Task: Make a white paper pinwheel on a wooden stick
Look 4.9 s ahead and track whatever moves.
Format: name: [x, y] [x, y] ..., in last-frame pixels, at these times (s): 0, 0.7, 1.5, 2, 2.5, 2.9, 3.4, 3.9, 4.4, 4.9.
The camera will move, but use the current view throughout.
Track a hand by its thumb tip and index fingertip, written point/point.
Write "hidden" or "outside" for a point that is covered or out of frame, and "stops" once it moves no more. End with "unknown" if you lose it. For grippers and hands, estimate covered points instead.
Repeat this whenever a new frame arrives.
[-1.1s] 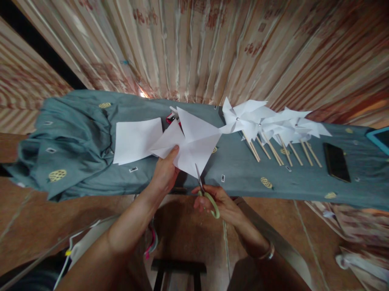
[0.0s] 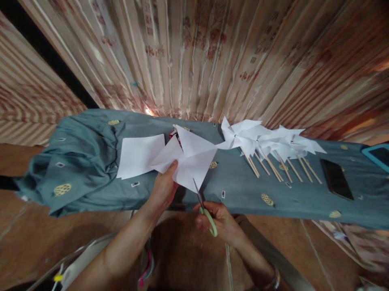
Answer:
white paper square with diagonal slits: [186, 158] [190, 162] [190, 163] [191, 163] [193, 165] [194, 166] [195, 166] [197, 167] [196, 168] [190, 163]
left hand: [178, 162]/[177, 154] [181, 165]/[180, 157] [182, 166]/[181, 158] [182, 166]/[180, 158] [186, 168]/[183, 160] [186, 169]/[184, 162] [187, 169]/[185, 162] [188, 170]/[186, 163] [187, 170]/[185, 163] [183, 166]/[182, 159]
right hand: [192, 220]/[194, 214] [193, 216]/[194, 211] [192, 215]/[194, 212] [193, 213]/[194, 211] [193, 211]/[194, 212] [194, 211]/[194, 210] [194, 211]/[194, 212] [194, 210]/[197, 213] [193, 210]/[196, 213] [195, 214]/[194, 213]

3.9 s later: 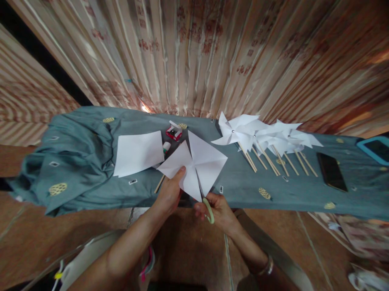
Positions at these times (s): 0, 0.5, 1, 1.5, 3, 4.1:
white paper square with diagonal slits: [194, 163] [193, 164] [188, 160] [192, 167] [192, 157] [188, 156]
scissors with light green handles: [204, 198] [203, 198] [202, 201] [249, 178] [220, 189] [206, 200]
left hand: [186, 167]/[183, 160] [185, 166]/[183, 160] [180, 162]/[179, 155] [183, 166]/[180, 160] [192, 165]/[191, 165] [197, 174]/[193, 167]
right hand: [192, 205]/[195, 208] [191, 206]/[194, 209] [192, 210]/[193, 208] [244, 181]/[235, 177] [213, 192]/[209, 192] [198, 205]/[196, 207]

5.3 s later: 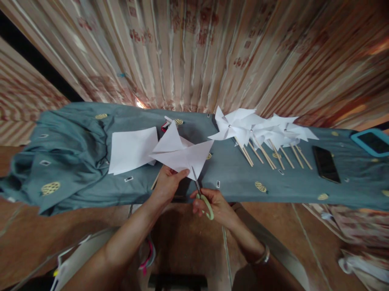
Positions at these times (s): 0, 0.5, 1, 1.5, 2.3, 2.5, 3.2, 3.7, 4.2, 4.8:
white paper square with diagonal slits: [184, 150] [183, 150] [186, 152] [187, 152] [189, 153] [190, 153] stops
left hand: [193, 169]/[188, 162] [192, 169]/[187, 161] [194, 171]/[190, 164] [195, 172]/[191, 165] [196, 173]/[191, 166] [198, 175]/[191, 168] [198, 176]/[192, 171] [198, 178]/[193, 172] [200, 179]/[195, 178] [198, 179]/[192, 178]
right hand: [190, 204]/[192, 201] [189, 203]/[192, 200] [191, 201]/[193, 200] [190, 201]/[193, 200] [190, 198]/[193, 201] stops

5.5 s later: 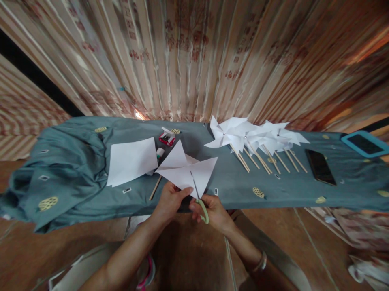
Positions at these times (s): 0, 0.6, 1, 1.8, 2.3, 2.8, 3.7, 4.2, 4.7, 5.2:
white paper square with diagonal slits: [188, 167] [187, 166] [188, 167] [186, 163] [184, 169] [193, 170] [189, 168] [187, 172] [190, 175] [190, 175]
scissors with light green handles: [199, 199] [199, 199] [199, 199] [197, 205] [237, 197] [243, 175] [236, 174] [238, 176] stops
left hand: [196, 188]/[190, 188] [195, 188]/[190, 188] [196, 188]/[191, 188] [191, 183]/[185, 176] [185, 179]/[181, 173] [197, 182]/[192, 176] [188, 181]/[184, 171] [174, 179]/[168, 158] [186, 191]/[190, 177] [188, 192]/[193, 185]
right hand: [188, 205]/[191, 209] [188, 205]/[191, 210] [188, 204]/[192, 211] [187, 213]/[189, 212] [230, 203]/[231, 192] [243, 180]/[247, 170] [238, 179]/[241, 170] [218, 169]/[219, 161] [197, 179]/[200, 163] [190, 168]/[191, 157]

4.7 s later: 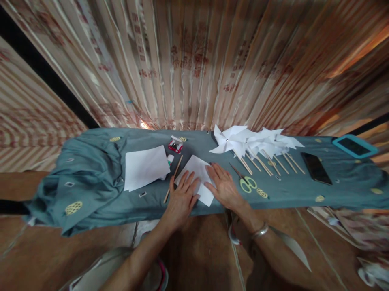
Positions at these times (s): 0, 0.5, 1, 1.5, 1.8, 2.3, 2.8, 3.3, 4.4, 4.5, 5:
green and white glue stick: [169, 162] [169, 162] [170, 161] [171, 159] [173, 158] [199, 161] [197, 163] [213, 166] [210, 163] [209, 164] [202, 168]
left hand: [197, 193]/[199, 181] [198, 195]/[202, 188] [180, 163]/[183, 155] [173, 163]/[173, 154] [172, 162]/[179, 151] [188, 157]/[185, 154] [187, 162]/[185, 160] [206, 167]/[201, 164] [212, 162]/[207, 155] [210, 161]/[207, 156] [201, 162]/[200, 159]
right hand: [206, 183]/[208, 167] [199, 172]/[198, 162] [198, 172]/[198, 162] [199, 172]/[198, 162] [198, 172]/[197, 162] [198, 172]/[198, 163] [201, 170]/[197, 167] [213, 168]/[210, 162] [217, 170]/[215, 165] [215, 171]/[212, 167] [211, 174]/[204, 174]

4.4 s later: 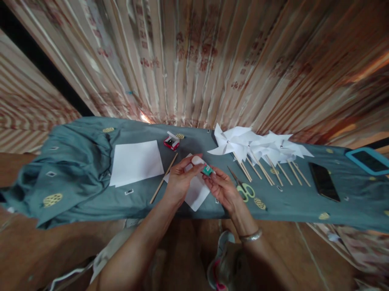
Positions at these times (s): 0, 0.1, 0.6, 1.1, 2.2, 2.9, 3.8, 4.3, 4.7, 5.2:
green and white glue stick: [204, 167] [202, 169] [194, 172] [197, 174] [201, 169] stops
left hand: [206, 166]/[202, 158] [204, 165]/[201, 159] [193, 165]/[193, 161] [195, 169]/[193, 161] [186, 192]/[197, 186] stops
right hand: [212, 175]/[210, 169] [208, 177]/[206, 171] [204, 179]/[197, 178] [205, 177]/[203, 173] [195, 173]/[198, 172] [192, 175]/[196, 176] stops

